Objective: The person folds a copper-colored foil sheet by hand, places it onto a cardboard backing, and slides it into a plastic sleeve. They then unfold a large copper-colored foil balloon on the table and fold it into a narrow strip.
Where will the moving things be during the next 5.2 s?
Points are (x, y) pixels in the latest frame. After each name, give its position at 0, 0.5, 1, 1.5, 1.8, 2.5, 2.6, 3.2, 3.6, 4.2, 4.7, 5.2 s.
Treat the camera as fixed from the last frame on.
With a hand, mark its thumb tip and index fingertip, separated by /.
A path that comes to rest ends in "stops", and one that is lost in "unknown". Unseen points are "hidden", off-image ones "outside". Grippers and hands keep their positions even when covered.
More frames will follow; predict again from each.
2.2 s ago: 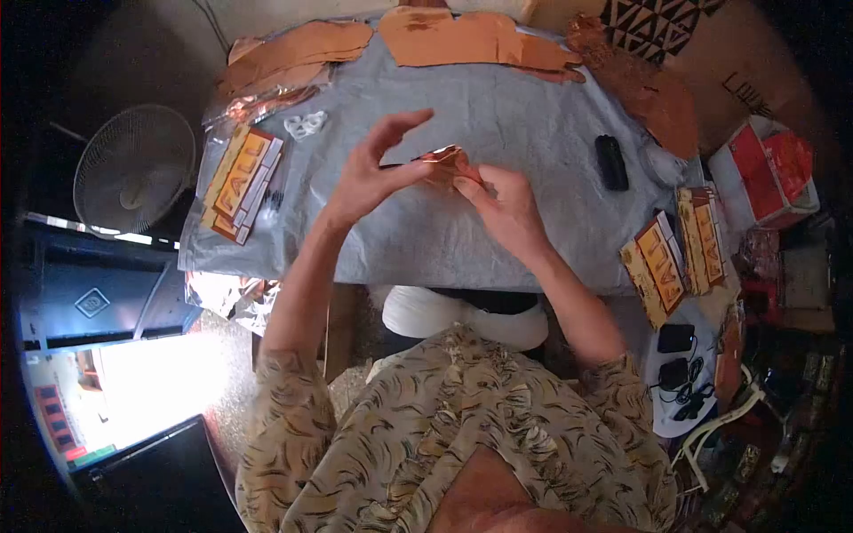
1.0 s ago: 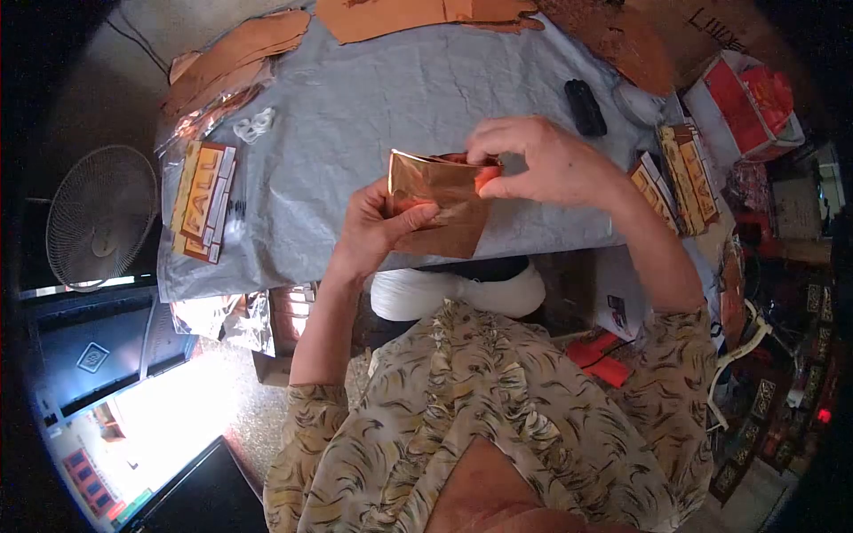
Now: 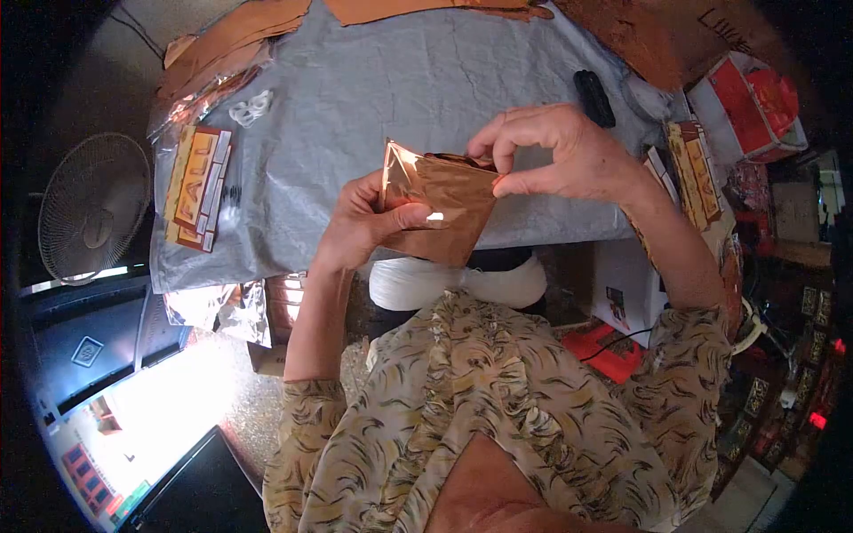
folded copper foil sheet: (436, 205) (441, 187) (443, 165) (467, 172) (494, 165) (706, 255) (713, 278) (716, 285) (713, 278) (612, 184) (476, 140) (478, 134)
cardboard backing sheet: hidden hidden hidden hidden hidden hidden hidden hidden (686, 201) (441, 128) (428, 155) (428, 155)
small white ribbon coil: hidden hidden hidden hidden hidden hidden hidden hidden hidden hidden (251, 104) (298, 119)
left hand: (423, 210)/(424, 191) (432, 193)/(433, 169) (433, 169)/(431, 158) (425, 125)/(436, 126) (434, 117)/(463, 128) (643, 163)/(654, 158) (661, 174)/(679, 170) (677, 180)/(688, 180) (677, 178)/(679, 175) (399, 140)/(387, 145) (257, 116)/(251, 115) (298, 134)/(295, 122)
right hand: (504, 196)/(522, 176) (476, 163)/(471, 147) (483, 171)/(477, 169) (504, 177)/(498, 175) (529, 173)/(522, 175) (704, 277)/(705, 266) (711, 298)/(713, 285) (716, 305)/(718, 296) (714, 300)/(714, 288) (633, 205)/(622, 183) (508, 156)/(502, 152) (508, 149)/(501, 145)

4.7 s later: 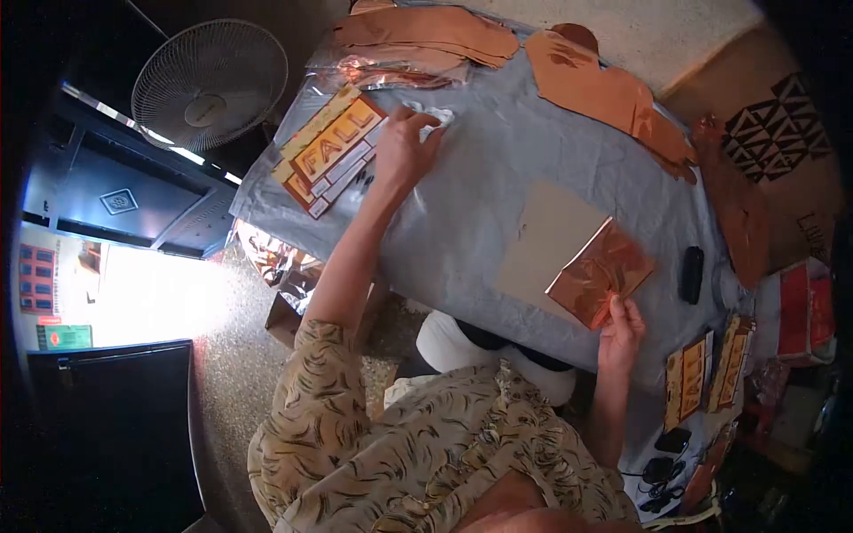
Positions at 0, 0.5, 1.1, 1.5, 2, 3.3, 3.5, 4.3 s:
folded copper foil sheet: (601, 273) (605, 270) (623, 280) (621, 287) (565, 264) (562, 263) (562, 261) (558, 270)
small white ribbon coil: (439, 119) (477, 166) (495, 186) (555, 238) hidden hidden hidden hidden
left hand: (439, 134)/(433, 128) (470, 179)/(473, 167) (487, 196)/(484, 189) (547, 247)/(543, 237) (512, 280)/(513, 263) (555, 288)/(567, 224) (551, 292)/(566, 224) (597, 226)/(598, 210)
right hand: (618, 300)/(615, 294) (621, 295)/(617, 288) (637, 309)/(633, 295) (634, 315)/(628, 307) (595, 281)/(586, 280) (577, 286)/(598, 239) stops

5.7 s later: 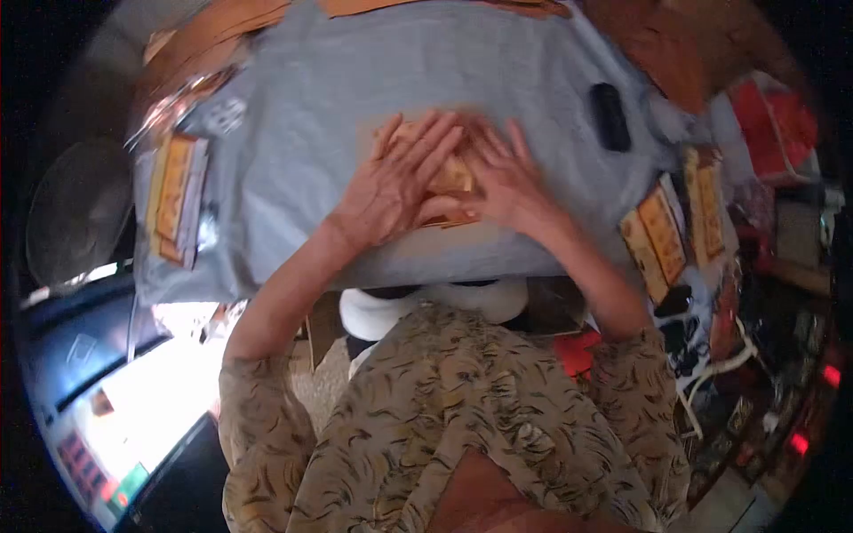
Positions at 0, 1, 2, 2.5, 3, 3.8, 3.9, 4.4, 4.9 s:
folded copper foil sheet: (446, 176) (426, 175) stops
thin clear plastic straw: hidden hidden hidden (560, 91) (456, 99) stops
left hand: (458, 205)/(460, 131) (464, 207)/(473, 138) stops
right hand: (454, 197)/(456, 130) (670, 138)/(671, 135) (651, 110)/(654, 102) (577, 72)/(571, 59) (474, 89)/(465, 87) (472, 89)/(464, 90) (471, 88)/(464, 89) (461, 86)/(456, 92) (458, 83)/(462, 93)

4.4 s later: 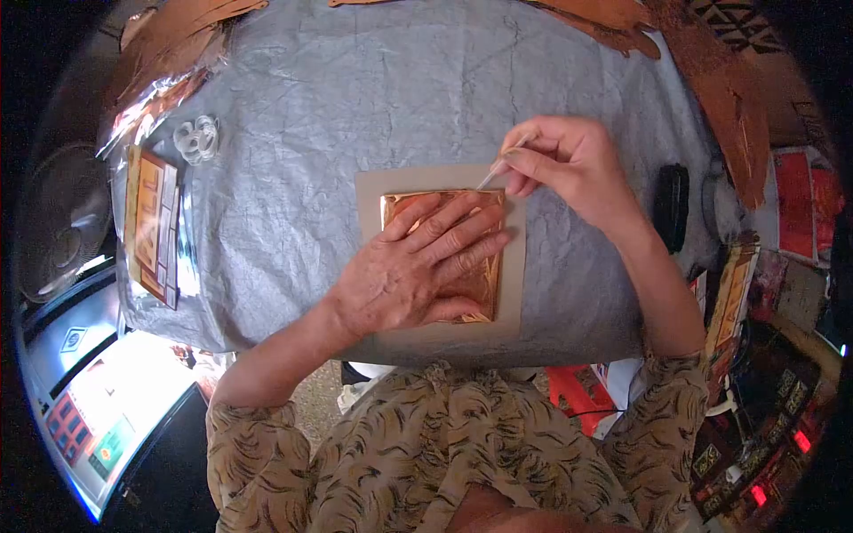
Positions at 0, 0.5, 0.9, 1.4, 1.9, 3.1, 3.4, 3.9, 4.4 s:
thin clear plastic straw: (503, 163) (504, 166) (562, 213) (509, 176) (498, 178) (500, 170) (500, 170) (497, 168) hidden
left hand: (474, 318)/(508, 238) (475, 315)/(512, 238) (480, 313)/(515, 240) (478, 319)/(516, 256) (476, 316)/(512, 251) unknown
right hand: (511, 153)/(501, 158) (506, 144)/(509, 158) (583, 197)/(571, 202) (525, 165)/(512, 161) (524, 164)/(512, 162) (520, 152)/(509, 156) (516, 151)/(507, 158) (499, 148)/(498, 162) (552, 116)/(542, 137)

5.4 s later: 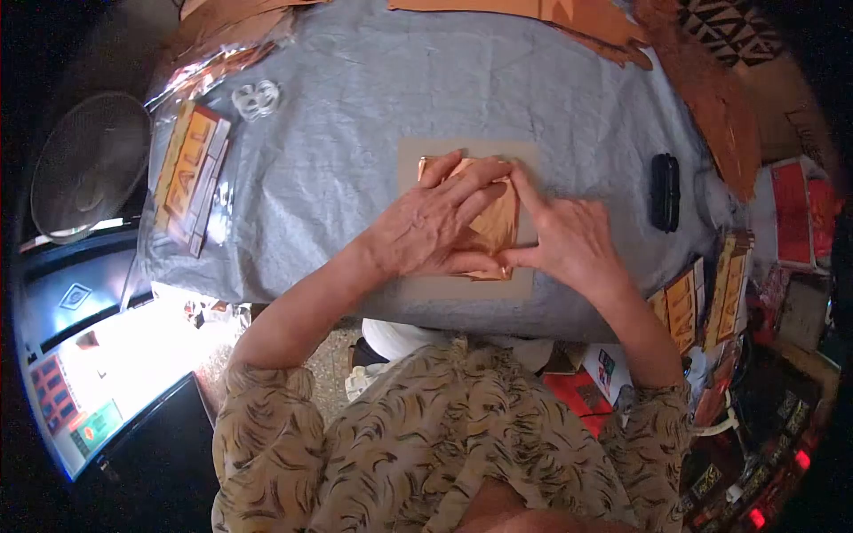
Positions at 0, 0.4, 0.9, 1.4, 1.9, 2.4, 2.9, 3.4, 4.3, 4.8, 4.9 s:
thin clear plastic straw: hidden hidden hidden (563, 182) (605, 255) (589, 272) (495, 313) (489, 302) stops
left hand: (493, 270)/(503, 185) (441, 261)/(436, 152) (506, 248)/(529, 177) (506, 253)/(532, 190) (506, 259)/(533, 198) (505, 260)/(528, 197) (505, 277)/(532, 197) unknown
right hand: (502, 262)/(518, 162) (498, 269)/(518, 161) (503, 263)/(521, 176) (568, 205)/(563, 191) (635, 245)/(628, 239) (590, 273)/(592, 263) (502, 334)/(505, 328) (495, 321)/(497, 319) stops

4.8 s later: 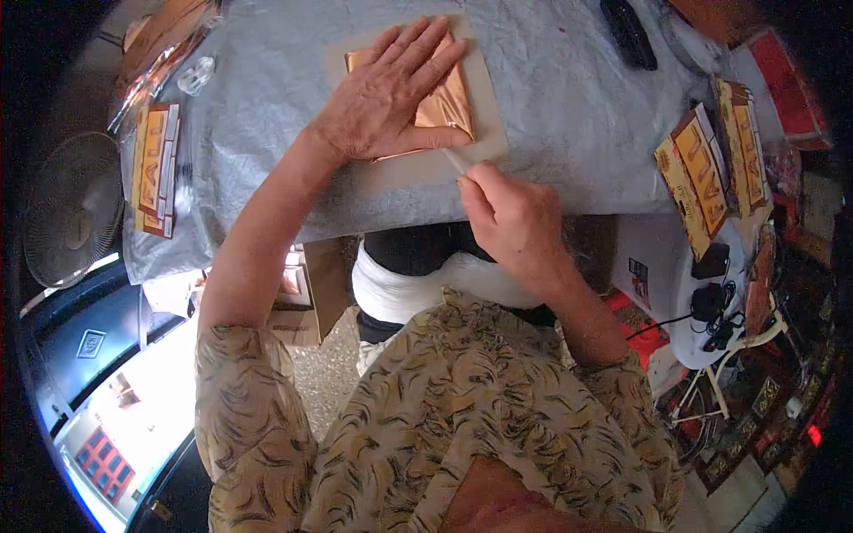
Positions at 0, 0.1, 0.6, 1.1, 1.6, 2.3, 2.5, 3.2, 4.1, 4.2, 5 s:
folded copper foil sheet: (411, 99) (411, 99) (411, 99) (412, 100) (409, 96) (412, 92) (410, 93) (412, 88) (412, 91) (408, 91) (464, 70)
cardboard backing sheet: (416, 104) (416, 104) (416, 104) (416, 104) (416, 104) (416, 104) (416, 104) (416, 104) (421, 97) (418, 94) (441, 94)
right hand: (463, 182)/(476, 188) (469, 183)/(481, 185) (570, 94)/(583, 72) (481, 132)/(454, 81) (455, 123)/(443, 60) (470, 143)/(437, 35) (474, 145)/(434, 36) (473, 144)/(444, 37) (458, 85)/(460, 92) (457, 82)/(457, 88) (537, 100)/(493, 90)

